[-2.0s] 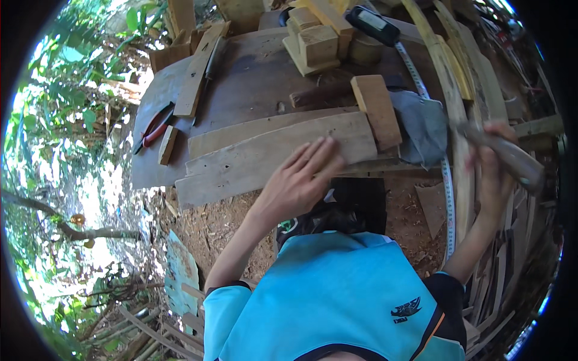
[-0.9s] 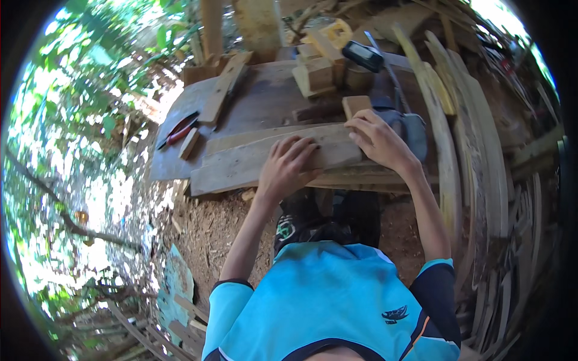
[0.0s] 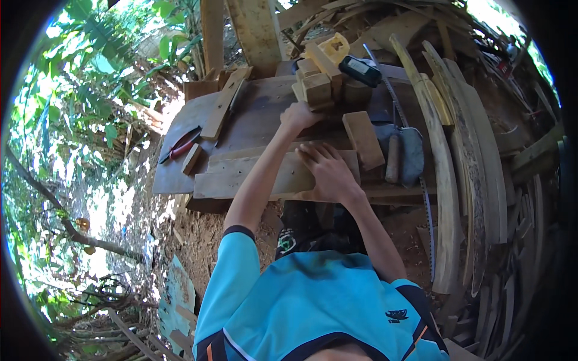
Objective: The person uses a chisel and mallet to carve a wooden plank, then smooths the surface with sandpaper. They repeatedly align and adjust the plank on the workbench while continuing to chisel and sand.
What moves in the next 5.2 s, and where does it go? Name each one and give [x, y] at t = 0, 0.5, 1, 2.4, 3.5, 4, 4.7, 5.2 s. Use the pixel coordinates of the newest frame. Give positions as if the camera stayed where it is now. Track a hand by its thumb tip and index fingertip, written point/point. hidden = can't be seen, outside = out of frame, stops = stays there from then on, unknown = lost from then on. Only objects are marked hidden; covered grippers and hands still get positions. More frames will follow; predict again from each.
round sanding disc: hidden [299, 135] [316, 179] [317, 165] [323, 167] [297, 155] [223, 178] [259, 169]
left hand: [311, 116]/[303, 114] [285, 139]/[283, 137] [266, 165]/[258, 154] [273, 201]/[264, 153] [275, 201]/[265, 153] [280, 188]/[271, 147] [238, 161]/[235, 145] [261, 164]/[254, 144]
right hand: [299, 195]/[299, 150] [298, 193]/[309, 139] [315, 185]/[308, 176] [317, 183]/[310, 175] [319, 172]/[320, 167] [297, 169]/[301, 162] [335, 168]/[343, 150] [345, 165]/[344, 152]

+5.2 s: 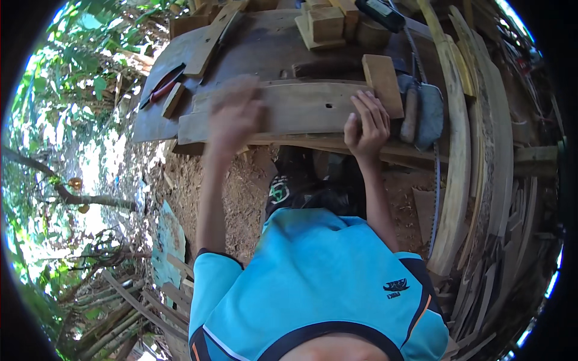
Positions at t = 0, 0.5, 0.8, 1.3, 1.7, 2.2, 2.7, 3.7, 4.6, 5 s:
wooden plank with a hole: [282, 109] [283, 117] [279, 113] [274, 114] [284, 113] [296, 103] [291, 107] [268, 113] [287, 108] [283, 107]
round sanding disc: [248, 110] hidden hidden hidden [218, 117] hidden hidden [343, 114] [247, 125] [241, 124]
left hand: [251, 105]/[243, 82] [275, 115]/[276, 88] [285, 116]/[285, 85] [288, 115]/[288, 89] [239, 106]/[234, 84] [244, 111]/[247, 83] [235, 132]/[237, 95] [340, 104]/[348, 70] [201, 106]/[205, 99] [200, 103]/[204, 98]
right hand: [352, 113]/[352, 98] [357, 115]/[355, 99] [355, 114]/[354, 99] [356, 116]/[353, 100] [355, 120]/[355, 103] [340, 134]/[351, 112] [343, 136]/[352, 117] [348, 129]/[373, 104] [247, 149]/[232, 126] [241, 146]/[224, 125]

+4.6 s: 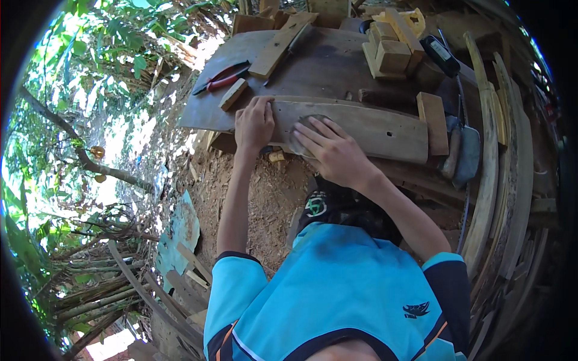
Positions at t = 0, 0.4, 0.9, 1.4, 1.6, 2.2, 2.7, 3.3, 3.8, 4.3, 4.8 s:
wooden plank with a hole: [348, 126] [343, 125] [334, 125] [338, 128] [338, 126] [330, 131] [324, 106] [337, 111] [336, 131] [344, 114] [352, 117]
round sanding disc: [312, 134] [305, 131] [385, 138] [383, 141] [386, 135] [410, 117] [397, 96] [391, 102] [410, 138] [381, 123] [338, 122]
left hand: [267, 103]/[271, 98] [266, 100]/[269, 97] [264, 103]/[266, 99] [263, 104]/[264, 99] [260, 106]/[262, 101] [232, 108]/[239, 107] [233, 87]/[243, 94] [308, 82]/[300, 88] [305, 131]/[301, 126] [327, 129]/[327, 113] [326, 105]/[323, 82]
right hand: [306, 157]/[297, 131] [300, 152]/[288, 128] [372, 156]/[377, 127] [376, 155]/[384, 122] [379, 146]/[382, 119] [408, 118]/[411, 116] [390, 95]/[404, 94] [386, 116]/[390, 93] [390, 155]/[398, 128] [363, 150]/[377, 116] [394, 150]/[415, 124]

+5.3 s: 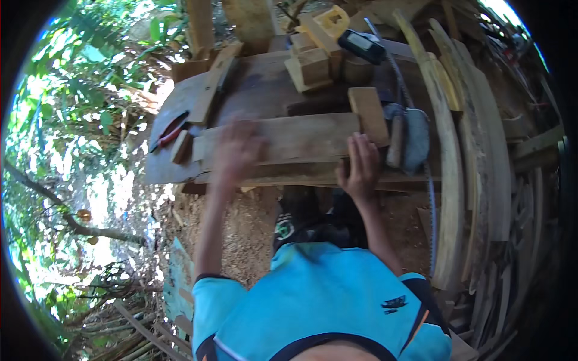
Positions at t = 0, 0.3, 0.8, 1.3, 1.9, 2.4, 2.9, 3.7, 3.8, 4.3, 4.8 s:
wooden plank with a hole: [282, 139] [266, 146] [259, 147] [255, 144] [251, 142] [254, 142] [254, 149] [260, 119] [265, 115] [264, 134] [275, 143]
round sanding disc: [310, 142] [332, 138] [319, 139] [306, 141] [310, 143] [266, 158] [230, 171] [219, 111] [224, 110] [220, 124] [236, 157]
left hand: [257, 145]/[252, 123] [332, 143]/[330, 120] [305, 142]/[298, 118] [304, 143]/[297, 116] [325, 154]/[316, 123] [348, 177]/[340, 135] [242, 185]/[234, 149] [223, 128]/[224, 99] [224, 126]/[226, 97] [230, 130]/[233, 114] [254, 121]/[250, 108]
right hand: [342, 161]/[350, 138] [346, 163]/[354, 139] [349, 162]/[358, 139] [349, 158]/[357, 138] [348, 162]/[364, 141] [344, 164]/[363, 143] [310, 163]/[301, 125] [292, 100]/[289, 82] [291, 100]/[291, 85] [294, 140]/[293, 113] [302, 160]/[301, 136]

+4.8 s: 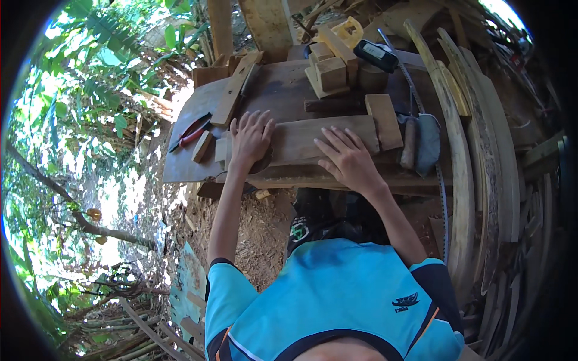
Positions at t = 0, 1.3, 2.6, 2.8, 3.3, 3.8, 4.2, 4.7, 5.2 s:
wooden plank with a hole: [300, 142] [296, 156] stops
round sanding disc: [257, 158] [361, 115] hidden hidden hidden [366, 109] stops
grey sandpaper sheet: [427, 142] [425, 128] [406, 126] [390, 135] [389, 128] [336, 127] [333, 126] [334, 118] [332, 117]
left hand: [277, 124]/[273, 112] [374, 93]/[362, 94] [397, 109]/[370, 54] [375, 109]/[361, 54] [333, 81]/[335, 79] [299, 129]/[289, 113] [300, 136]/[301, 125] [298, 90]/[298, 88] [297, 103]/[298, 89]
right hand: [322, 162]/[321, 139] [422, 133]/[429, 132] [459, 132]/[464, 111] [452, 133]/[456, 113] [455, 113]/[451, 107] [361, 151]/[361, 131] [370, 131]/[368, 118] [361, 90]/[362, 87] [367, 102]/[359, 87]

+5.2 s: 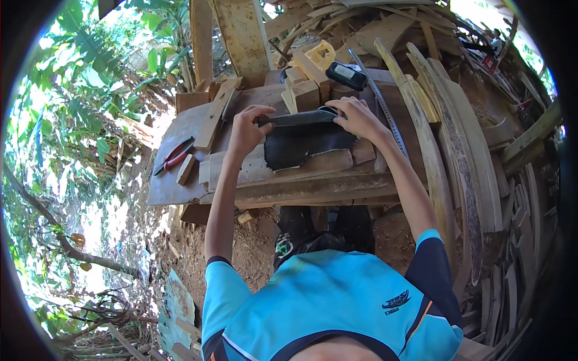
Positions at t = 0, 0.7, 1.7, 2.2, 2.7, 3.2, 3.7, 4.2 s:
round sanding disc: [333, 125] [333, 125] [333, 125] [333, 125] [333, 125] [333, 125] [334, 116] [399, 132]
grey sandpaper sheet: [305, 137] [305, 146] [306, 156] [299, 154] [316, 166] [303, 208] [236, 173] [250, 157]
left hand: [272, 126]/[273, 113] [274, 164]/[277, 158] [279, 184]/[281, 177] [282, 186]/[257, 171] [301, 169]/[296, 148] [284, 218]/[285, 197] [220, 173]/[205, 150] [260, 165]/[246, 142]
right hand: [337, 120]/[329, 106] [348, 149]/[341, 143] [328, 144]/[322, 120] [313, 151]/[301, 138] [340, 152]/[328, 149] [324, 202]/[311, 182] [347, 122]/[344, 114] [370, 160]/[373, 146]

